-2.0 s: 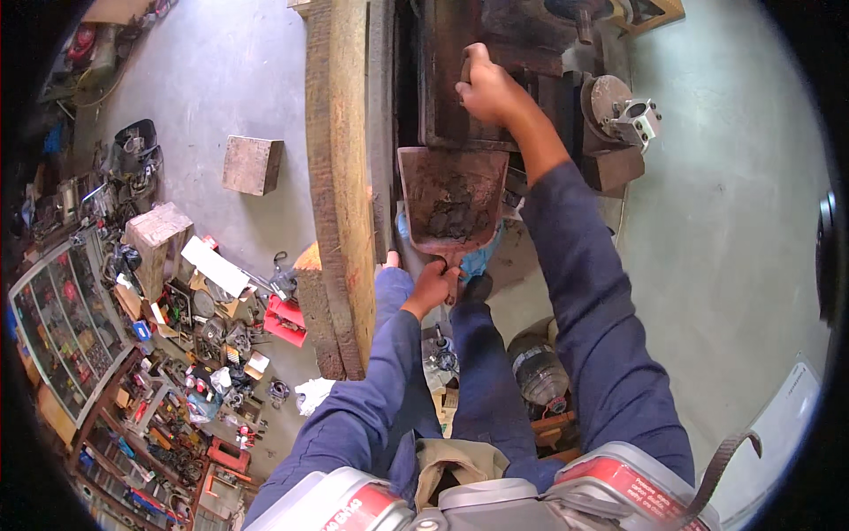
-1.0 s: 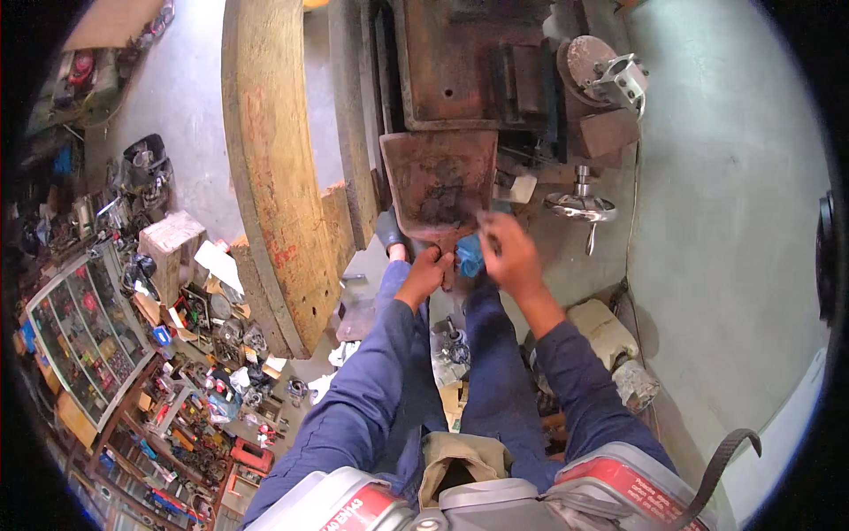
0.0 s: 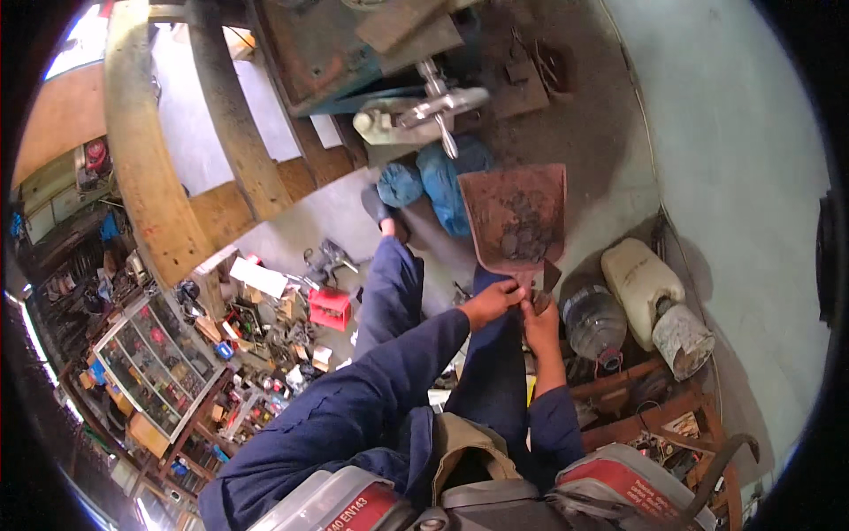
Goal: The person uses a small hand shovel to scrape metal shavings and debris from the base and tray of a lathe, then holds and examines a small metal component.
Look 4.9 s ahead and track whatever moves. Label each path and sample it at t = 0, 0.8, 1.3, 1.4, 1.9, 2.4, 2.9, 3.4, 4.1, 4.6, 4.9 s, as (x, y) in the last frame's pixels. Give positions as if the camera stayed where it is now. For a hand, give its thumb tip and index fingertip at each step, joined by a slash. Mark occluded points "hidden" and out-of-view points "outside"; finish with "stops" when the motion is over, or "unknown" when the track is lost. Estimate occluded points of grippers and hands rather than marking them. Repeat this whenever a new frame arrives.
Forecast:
reddish dustpan: (515, 216) (492, 259) (462, 225) (466, 215) (469, 202) (480, 198) (495, 224) (517, 148) stops
wooden-handled scraper: (544, 295) (546, 286) (515, 216) (514, 204) (491, 213) (478, 214) (550, 252) (528, 192) (331, 67) (337, 73) (337, 73)
left hand: (525, 290)/(527, 290) (414, 181)/(413, 181) (430, 188)/(423, 191) (429, 193)/(421, 198) (439, 192)/(440, 201) (433, 197)/(436, 198) (423, 196)/(417, 188) (414, 287)/(396, 267) (394, 313)/(383, 305) (387, 279)/(381, 275) (427, 268)/(412, 262)
right hand: (523, 299)/(534, 293) (540, 295)/(546, 282) (515, 228)/(515, 216) (515, 219)/(517, 211) (494, 220)/(499, 214) (494, 223)/(497, 218) (537, 262)/(545, 261) (518, 197)/(527, 198) (332, 95)/(362, 78) (466, 323)/(470, 311) (514, 281)/(522, 270)

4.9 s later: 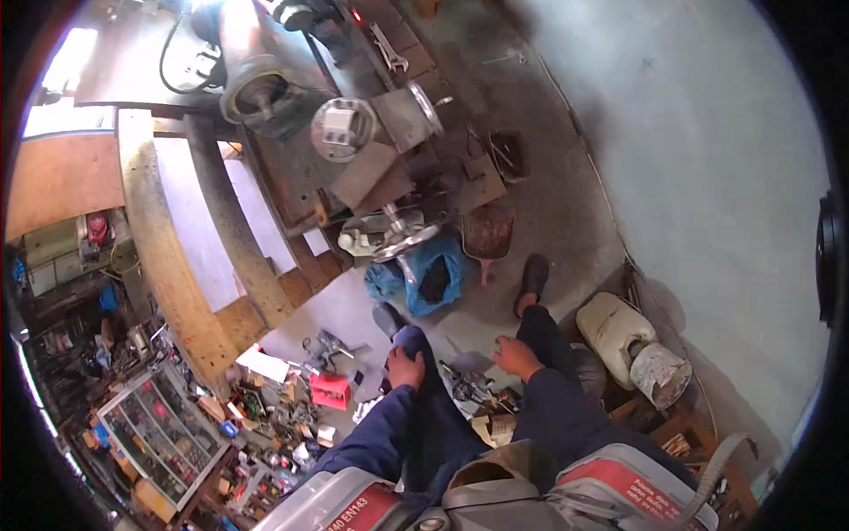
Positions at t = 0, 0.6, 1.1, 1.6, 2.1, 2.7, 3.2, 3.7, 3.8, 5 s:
white plastic jug: (371, 236) (374, 234) (350, 255) (337, 272) stops
blue metal cabinet door: hidden hidden (370, 218) (361, 253) (359, 254) (360, 256) (358, 259) (358, 259) (360, 257) (355, 253)
small gray pump with hose: hidden hidden hidden hidden hidden (412, 157) (398, 158) (399, 163) (405, 159) (421, 186)
left hand: (415, 352)/(402, 347) (356, 248)/(350, 247) (343, 262)/(322, 256) (336, 259)/(339, 244) (346, 248)/(340, 240) (347, 249)/(342, 239) (346, 249)/(341, 240) (347, 249)/(341, 240) (348, 249)/(342, 239) (393, 263)/(390, 256)
right hand: (493, 354)/(499, 344) (525, 325)/(529, 314) (431, 244)/(433, 220) (400, 214)/(388, 216) (389, 146)/(388, 151) (393, 191)/(393, 187) (404, 168)/(397, 177) (409, 181)/(406, 190) (410, 181)/(407, 190) (413, 198)/(404, 193)

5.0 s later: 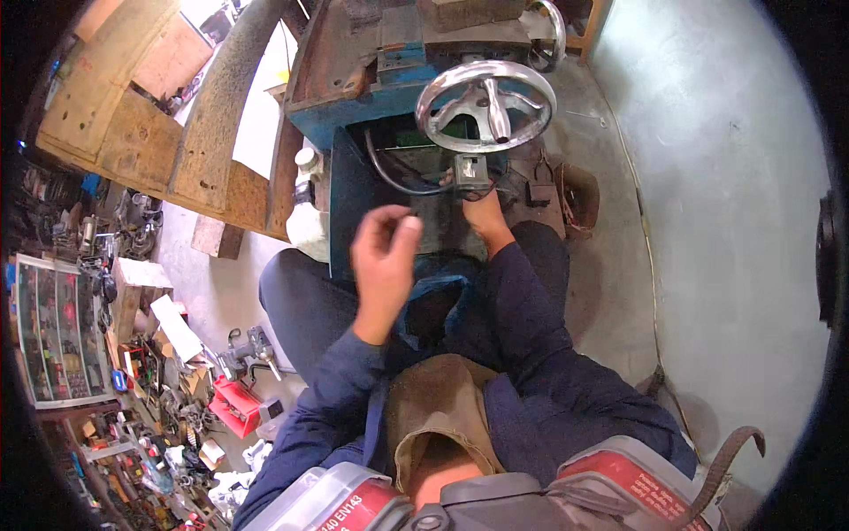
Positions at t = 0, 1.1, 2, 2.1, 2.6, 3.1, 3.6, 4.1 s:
small gray pump with hose: (471, 173) (450, 202) (458, 211) (460, 213) (460, 211) (461, 209) (458, 213) (454, 227)
left hand: (406, 218)/(403, 211) (446, 209)/(458, 203) (460, 222)/(463, 209) (463, 224)/(463, 212) (463, 222)/(461, 215) (464, 220)/(462, 217) (468, 228)/(460, 213) (461, 245)/(446, 219)
right hand: (454, 185)/(446, 174) (503, 213)/(504, 208) (483, 209)/(483, 198) (483, 210)/(482, 197) (480, 212)/(479, 195) (479, 211)/(479, 194) (477, 207)/(480, 196) (467, 236)/(473, 228)

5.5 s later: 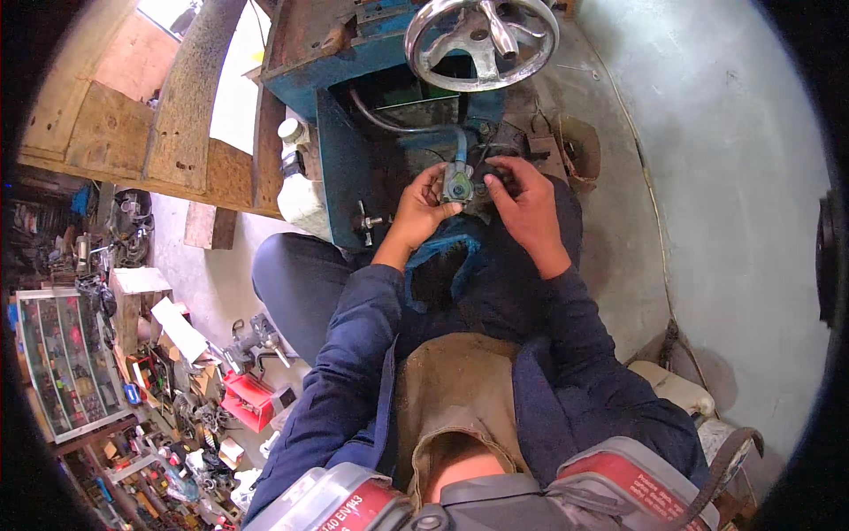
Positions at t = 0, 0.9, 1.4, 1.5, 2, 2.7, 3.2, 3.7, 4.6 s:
small gray pump with hose: (459, 183) (461, 182) (463, 181) (461, 182) (461, 182) (453, 180) (456, 176) (452, 174) (485, 172)
left hand: (462, 207)/(451, 165) (463, 205)/(451, 165) (464, 206)/(452, 165) (463, 206)/(450, 166) (463, 204)/(450, 165) (466, 197)/(446, 163) stops
right hand: (492, 176)/(492, 160) (482, 182)/(482, 169) (500, 165)/(503, 153) (497, 167)/(500, 155) (487, 177)/(489, 164) (468, 194)/(466, 177) (477, 182)/(473, 166) (471, 183)/(470, 163) (459, 154)/(472, 154)

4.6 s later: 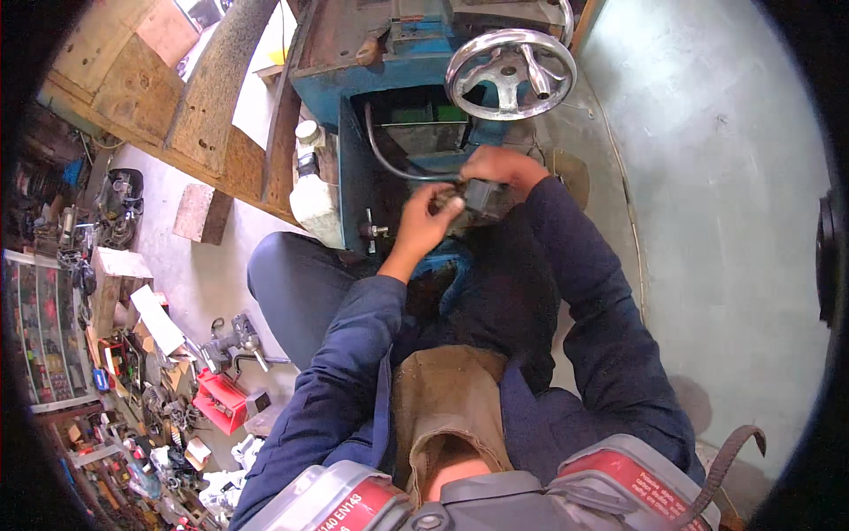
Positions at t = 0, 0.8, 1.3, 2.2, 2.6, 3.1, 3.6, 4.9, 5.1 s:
small gray pump with hose: (482, 196) (468, 149) (449, 124) hidden hidden hidden hidden hidden hidden
left hand: (462, 213)/(449, 185) (445, 156)/(434, 151) (412, 127)/(412, 108) (224, 250)/(212, 243) (286, 289)/(245, 269) (269, 281)/(247, 264) (279, 272)/(260, 261) (288, 279)/(267, 268) (289, 280)/(268, 270)
right hand: (459, 178)/(469, 179) (458, 187)/(456, 189) (461, 99)/(454, 97) (518, 191)/(522, 185) (527, 242)/(559, 224) (526, 233)/(557, 225) (498, 191)/(507, 171) (435, 112)/(433, 108) (430, 109)/(434, 105)

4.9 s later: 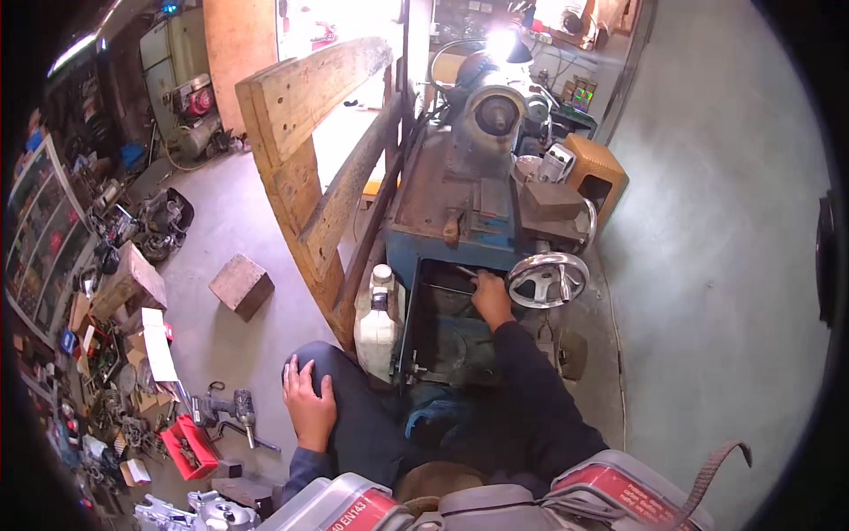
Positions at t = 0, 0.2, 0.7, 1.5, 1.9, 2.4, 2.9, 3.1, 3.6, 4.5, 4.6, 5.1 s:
right hand: (478, 283)/(477, 280) (475, 280)/(479, 278) (478, 283)/(479, 279) (477, 281)/(480, 277) (478, 284)/(477, 281) (477, 289)/(475, 281) (476, 283)/(479, 283) (477, 287)/(478, 276) (534, 370)/(558, 353) (514, 350)/(512, 347) (500, 314)/(486, 316) (494, 282)/(489, 284)

